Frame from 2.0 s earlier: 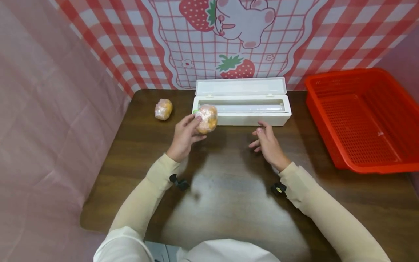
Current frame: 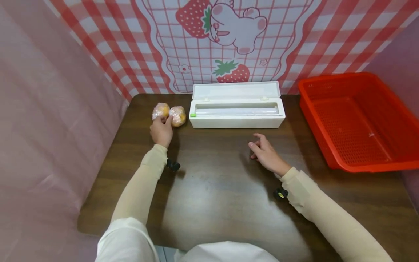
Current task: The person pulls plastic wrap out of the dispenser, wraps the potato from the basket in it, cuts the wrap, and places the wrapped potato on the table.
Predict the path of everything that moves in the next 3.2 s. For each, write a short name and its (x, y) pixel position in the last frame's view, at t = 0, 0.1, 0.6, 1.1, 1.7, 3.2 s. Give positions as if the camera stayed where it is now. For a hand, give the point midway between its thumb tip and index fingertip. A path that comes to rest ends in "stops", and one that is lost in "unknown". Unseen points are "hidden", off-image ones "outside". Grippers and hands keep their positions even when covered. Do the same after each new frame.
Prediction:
left hand: (174, 116) (174, 115) (203, 119) (210, 118) (216, 119) (213, 113)
right hand: (255, 138) (258, 136) (267, 130) unknown

